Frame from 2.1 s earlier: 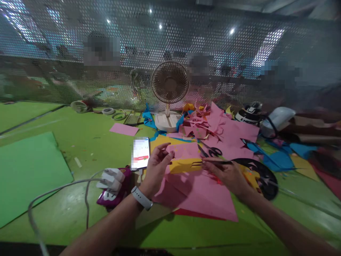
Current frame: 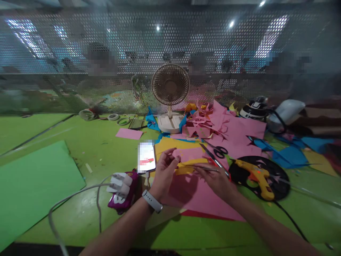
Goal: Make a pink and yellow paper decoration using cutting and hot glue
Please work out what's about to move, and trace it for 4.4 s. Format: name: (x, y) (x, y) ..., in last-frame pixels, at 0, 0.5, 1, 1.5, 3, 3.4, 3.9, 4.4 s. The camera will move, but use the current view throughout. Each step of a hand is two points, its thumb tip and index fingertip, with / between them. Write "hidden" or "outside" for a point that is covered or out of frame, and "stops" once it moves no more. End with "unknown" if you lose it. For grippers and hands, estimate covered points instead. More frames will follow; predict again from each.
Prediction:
metal tweezers: (206, 168) (206, 164) (207, 162) (205, 165) (208, 170) (208, 170) (209, 170) (210, 163)
left hand: (180, 157)/(176, 150) (180, 158)/(177, 150) (181, 157)/(176, 150) (181, 157)/(177, 150) (184, 163)/(180, 153) stops
right hand: (198, 169)/(193, 167) (200, 163)/(196, 164) (202, 163)/(198, 161) (200, 166)/(196, 164) (204, 173)/(200, 168) (204, 174)/(199, 168) (205, 173)/(200, 167) (209, 162)/(204, 162)

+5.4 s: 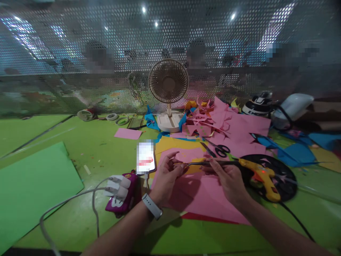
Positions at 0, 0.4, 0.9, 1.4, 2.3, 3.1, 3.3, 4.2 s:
metal tweezers: (212, 163) (213, 163) (213, 163) (215, 163) (219, 160) (219, 160) (219, 160) (214, 164)
small pink paper cutout: (182, 164) (182, 164) (182, 164) (183, 164) (184, 162) (185, 163) (185, 163) (193, 167)
left hand: (184, 165)/(179, 152) (185, 165)/(180, 153) (186, 166)/(180, 153) (184, 163)/(180, 153) (186, 166)/(182, 156) (189, 167)/(184, 156) (190, 168)/(184, 156) (195, 175)/(190, 161)
right hand: (211, 162)/(207, 161) (211, 161)/(207, 161) (212, 161)/(209, 160) (214, 161)/(210, 160) (218, 158)/(214, 158) (217, 158)/(212, 159) (216, 160)/(212, 159) (209, 166)/(202, 159)

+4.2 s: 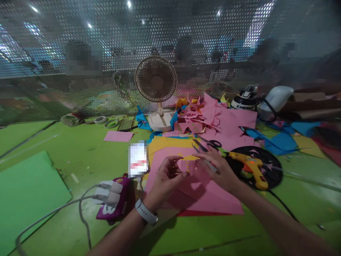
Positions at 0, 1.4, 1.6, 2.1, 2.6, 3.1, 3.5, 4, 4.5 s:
metal tweezers: (206, 160) (199, 164) (199, 164) (199, 169) (214, 171) (206, 163) (205, 169) (213, 164) (203, 199)
small pink paper cutout: (185, 166) (183, 172) (183, 172) (184, 173) (183, 175) (178, 166) (180, 167) (181, 167) (183, 166)
left hand: (187, 173)/(182, 160) (183, 166)/(177, 156) (184, 167)/(179, 157) (185, 168)/(179, 157) (183, 167)/(177, 156) (169, 160)/(169, 153) (178, 168)/(183, 160) (174, 164)/(169, 173) (176, 164)/(175, 169)
right hand: (201, 163)/(194, 156) (192, 174)/(190, 168) (192, 174)/(191, 170) (193, 177)/(191, 178) (202, 177)/(202, 179) (197, 165)/(197, 164) (197, 167)/(197, 169) (207, 162)/(202, 161) (209, 180)/(200, 174)

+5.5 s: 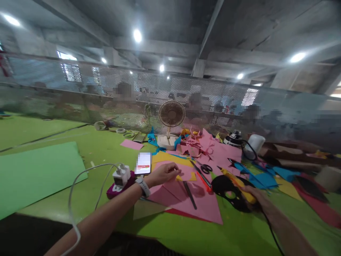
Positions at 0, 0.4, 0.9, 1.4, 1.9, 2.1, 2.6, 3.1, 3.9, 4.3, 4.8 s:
small pink paper cutout: (184, 175) (175, 180) (181, 181) stops
yellow hot glue gun: (234, 185) (233, 184) (208, 172) (206, 183) stops
left hand: (181, 171)/(179, 175) (181, 175)/(179, 179) (181, 179)/(177, 181) (181, 180)/(179, 184) (183, 179)/(182, 185) (182, 179)/(182, 184) (182, 178)/(180, 181) stops

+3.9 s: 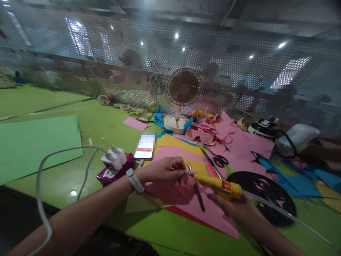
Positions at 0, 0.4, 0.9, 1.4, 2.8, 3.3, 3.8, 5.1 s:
metal tweezers: (198, 193) (198, 193) (198, 193) (198, 193) (196, 178) (212, 167) (209, 160) (210, 157)
small pink paper cutout: (186, 175) (187, 175) (187, 175) (191, 175) (181, 150) (182, 148) (182, 149) (179, 149)
yellow hot glue gun: (220, 186) (220, 186) (219, 187) (231, 185) (250, 183) stops
left hand: (189, 174)/(187, 176) (188, 174)/(186, 176) (189, 175)/(187, 177) (188, 171)/(186, 172) (177, 150)/(178, 152) (176, 147)/(178, 150) (177, 148)/(178, 152) (175, 149)/(176, 153)
right hand: (207, 193)/(208, 192) (207, 193)/(207, 191) (208, 195)/(208, 192) (224, 191)/(225, 191) (204, 190)/(206, 194) (216, 164)/(214, 163) (201, 160)/(197, 163) (203, 157)/(200, 155)

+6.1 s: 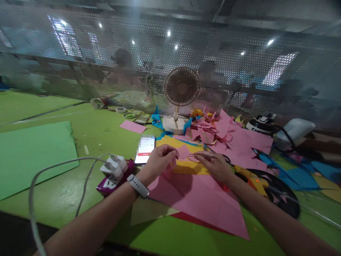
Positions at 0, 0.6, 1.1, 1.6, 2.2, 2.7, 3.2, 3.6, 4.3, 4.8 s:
metal tweezers: (202, 156) (205, 151) (208, 153) (206, 155) (207, 153) (217, 153) (215, 159) (216, 160) (218, 160) (223, 158)
small pink paper cutout: (182, 152) (183, 153) (183, 154) (183, 154) (184, 154) (183, 154) (189, 161) (191, 164) (192, 166) (189, 164)
left hand: (178, 152)/(179, 156) (178, 153)/(179, 156) (178, 153)/(179, 157) (179, 153)/(180, 157) (178, 154)/(180, 157) (178, 153)/(179, 150) (185, 163)/(187, 165) (185, 164)/(185, 167) (185, 165)/(186, 169) (189, 164)/(186, 158)
right hand: (198, 156)/(193, 156) (198, 151)/(195, 154) (202, 152)/(197, 156) (201, 155)/(196, 157) (201, 153)/(198, 154) (209, 151)/(205, 154) (211, 156)/(206, 157) (212, 158)/(205, 158) (213, 158)/(208, 157) (218, 154)/(213, 156)

